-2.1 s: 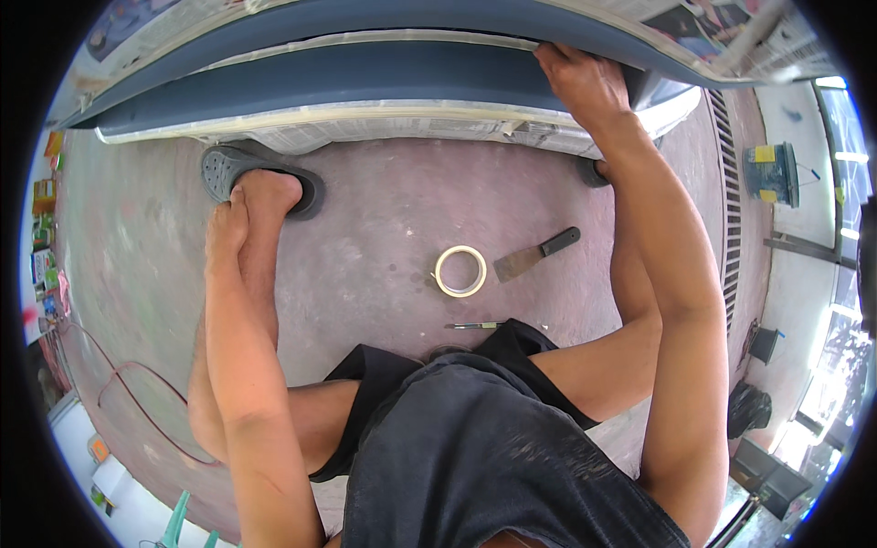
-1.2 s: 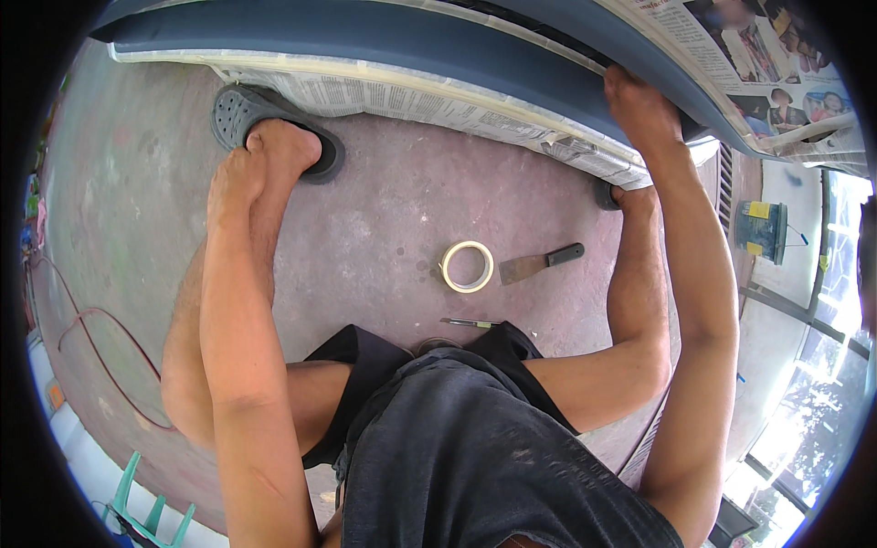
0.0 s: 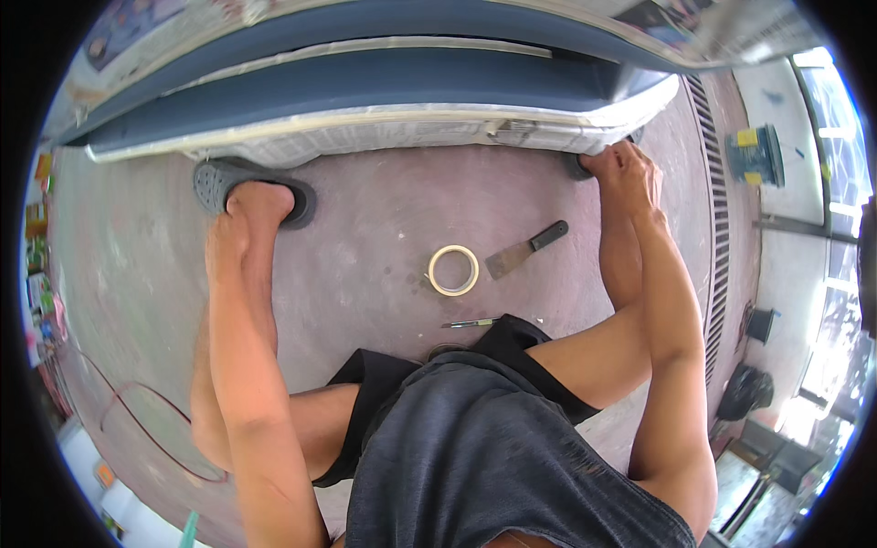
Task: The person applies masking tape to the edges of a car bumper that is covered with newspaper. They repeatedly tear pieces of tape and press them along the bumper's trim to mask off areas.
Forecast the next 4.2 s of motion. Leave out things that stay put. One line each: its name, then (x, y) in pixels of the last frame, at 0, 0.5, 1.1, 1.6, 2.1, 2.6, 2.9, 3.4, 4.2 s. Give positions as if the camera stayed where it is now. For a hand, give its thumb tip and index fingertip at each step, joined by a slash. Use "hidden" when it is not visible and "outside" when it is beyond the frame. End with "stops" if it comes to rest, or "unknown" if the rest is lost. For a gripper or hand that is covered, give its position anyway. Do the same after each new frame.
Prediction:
black-handled putty knife: (528, 248) (528, 248) (528, 248) (528, 248) (528, 248) (547, 247) (557, 107) (540, 73) (549, 76)
right hand: (604, 150)/(612, 144) (584, 148)/(582, 136) (578, 149)/(579, 126) (604, 197)/(602, 178) (517, 248)/(501, 232) (540, 227)/(534, 211) (565, 140)/(556, 110) (573, 109)/(543, 71) (585, 114)/(558, 77)

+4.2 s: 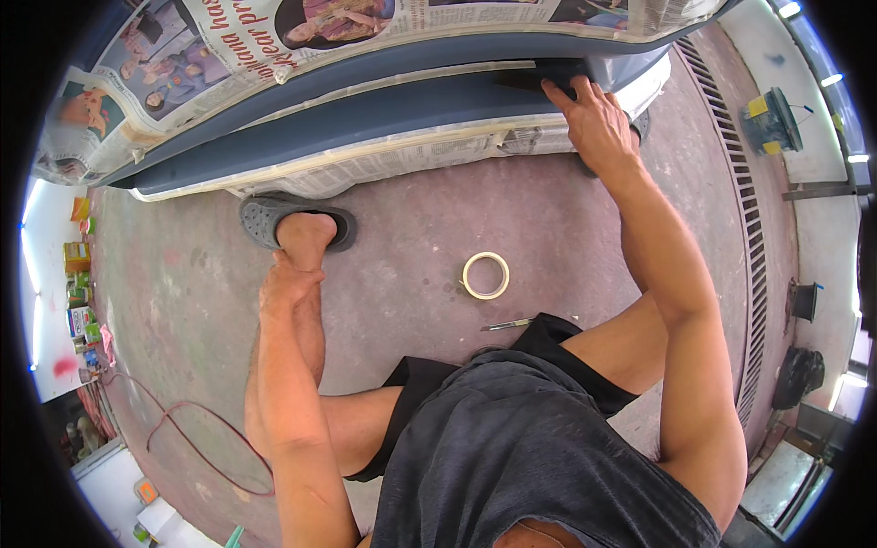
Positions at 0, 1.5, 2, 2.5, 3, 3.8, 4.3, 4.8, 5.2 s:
black-handled putty knife: (537, 82) (559, 138) (559, 122) (566, 119) (528, 117) (455, 108) (573, 191) (561, 224) (561, 224)
left hand: (318, 277)/(275, 253) (317, 276)/(275, 251) (319, 277)/(276, 253) (319, 277)/(277, 253) (318, 276)/(279, 253) (320, 275)/(278, 253) (322, 248)/(287, 233) (496, 119)/(484, 79) (530, 107)/(509, 66)
right hand: (579, 110)/(548, 81) (559, 136)/(564, 116) (557, 112)/(571, 97) (560, 100)/(570, 89) (523, 100)/(548, 92) (456, 87)/(492, 87) (569, 202)/(565, 182) (614, 161)/(612, 158) (612, 160)/(613, 156)

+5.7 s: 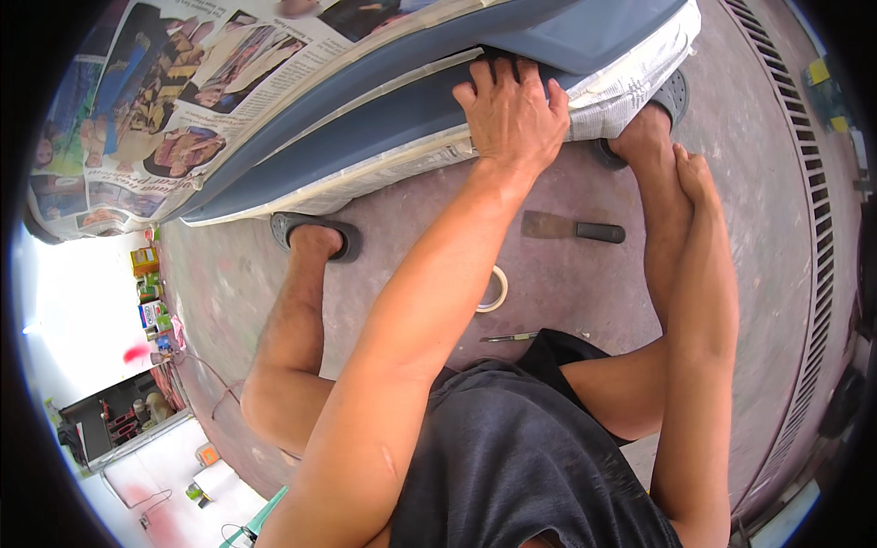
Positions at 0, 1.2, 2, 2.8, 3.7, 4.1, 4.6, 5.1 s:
masking tape roll: (495, 289) (495, 289) (487, 280) (451, 269) (476, 278) (477, 286) (438, 286) (426, 290)
left hand: (555, 88)/(519, 63) (306, 245)/(291, 254) (339, 234)/(328, 225) (431, 268)/(429, 244) (444, 273)/(443, 273) (438, 267)/(438, 269) (432, 272)/(409, 262) (433, 283)/(397, 284)
right hand: (619, 123)/(616, 107) (621, 117)/(613, 92) (492, 316)/(495, 297) (476, 290)/(477, 272) (488, 282)/(479, 238) (492, 279)/(471, 228) (462, 289)/(448, 223) (449, 296)/(437, 243)

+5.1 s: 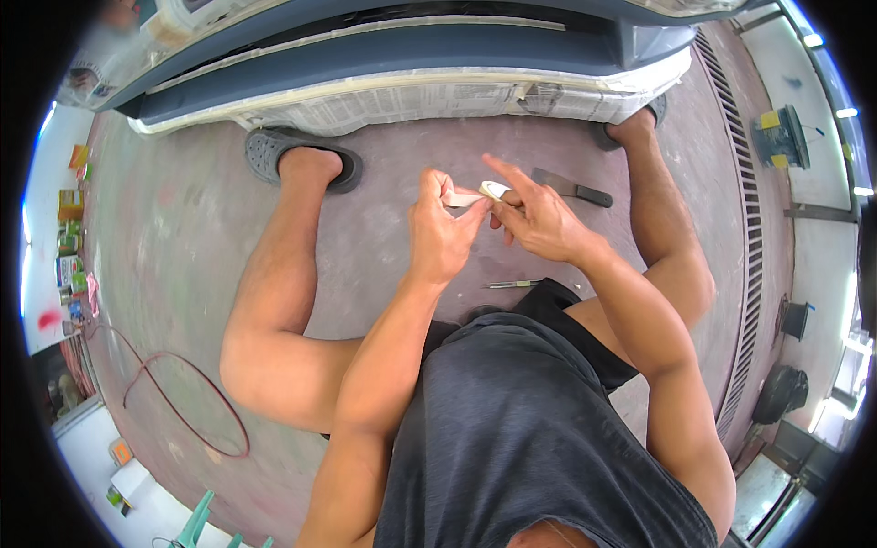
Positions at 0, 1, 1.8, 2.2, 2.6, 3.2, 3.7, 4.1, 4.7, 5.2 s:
masking tape roll: (496, 193) (500, 212) (519, 234) (516, 229) (505, 251) stops
short strip of masking tape: hidden hidden (465, 203) (419, 165) (465, 150) (500, 169) (520, 138) (560, 69) (577, 47) (577, 42)
left hand: (487, 197)/(451, 192) (478, 199)/(444, 195) (482, 202)/(461, 195) (429, 169)/(394, 160) (461, 196)/(454, 175) (484, 208)/(496, 196) (486, 180)/(506, 159) (502, 96)/(545, 74) (526, 62)/(562, 47) (529, 53)/(560, 38)
right hand: (502, 211)/(490, 163) (502, 209)/(487, 170) (497, 203)/(492, 206) (494, 247)/(490, 233) (498, 175)/(498, 174) (505, 154)/(504, 164) (535, 128)/(533, 134) (579, 76)/(571, 76) (592, 55)/(586, 55) (595, 51)/(592, 49)

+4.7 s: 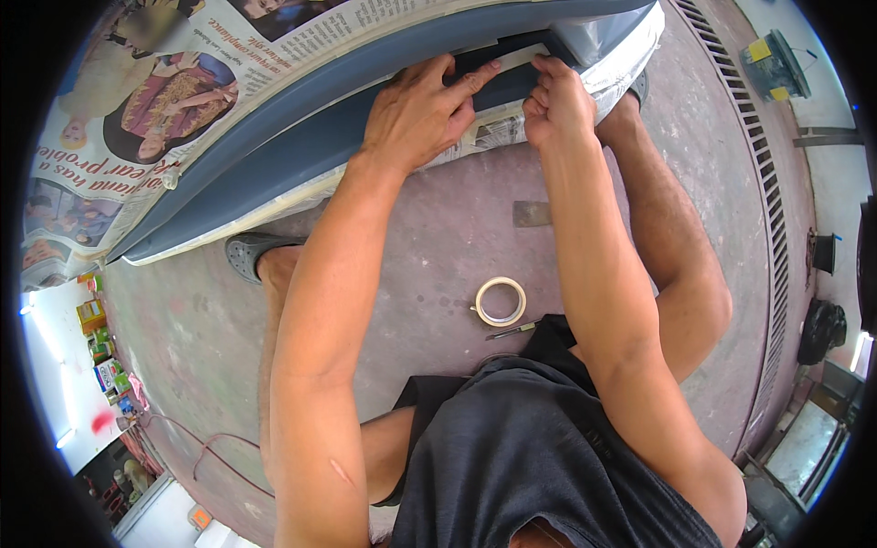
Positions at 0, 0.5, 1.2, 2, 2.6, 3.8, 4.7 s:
left hand: (462, 101)/(499, 68) (463, 87)/(495, 52) (467, 85)/(459, 65) (499, 50)/(498, 47) (503, 66)/(487, 51) (464, 97)/(452, 80) (498, 69)/(502, 46)
right hand: (542, 59)/(535, 61) (545, 50)/(541, 50) (541, 50)/(540, 50) (550, 52)/(544, 51) (548, 47)/(551, 47) (551, 46)/(559, 43) (548, 38)/(557, 38)

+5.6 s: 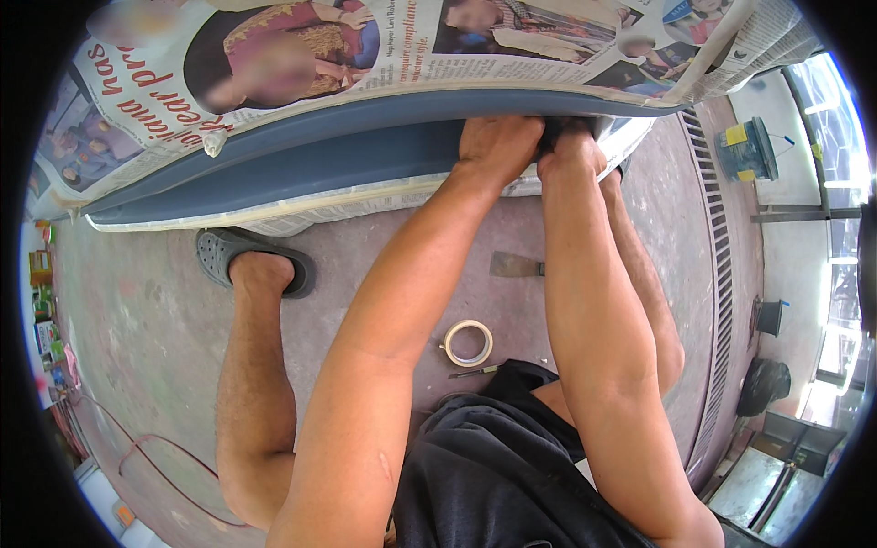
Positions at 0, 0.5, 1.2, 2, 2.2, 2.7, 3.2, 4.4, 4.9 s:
right hand: (572, 110)/(571, 106) (574, 114)/(571, 104) (570, 115)/(569, 113) (574, 117)/(572, 116) (574, 122)/(571, 118) (575, 132)/(568, 117) (573, 127)/(567, 116) (566, 142)/(570, 110) (570, 142)/(574, 109)

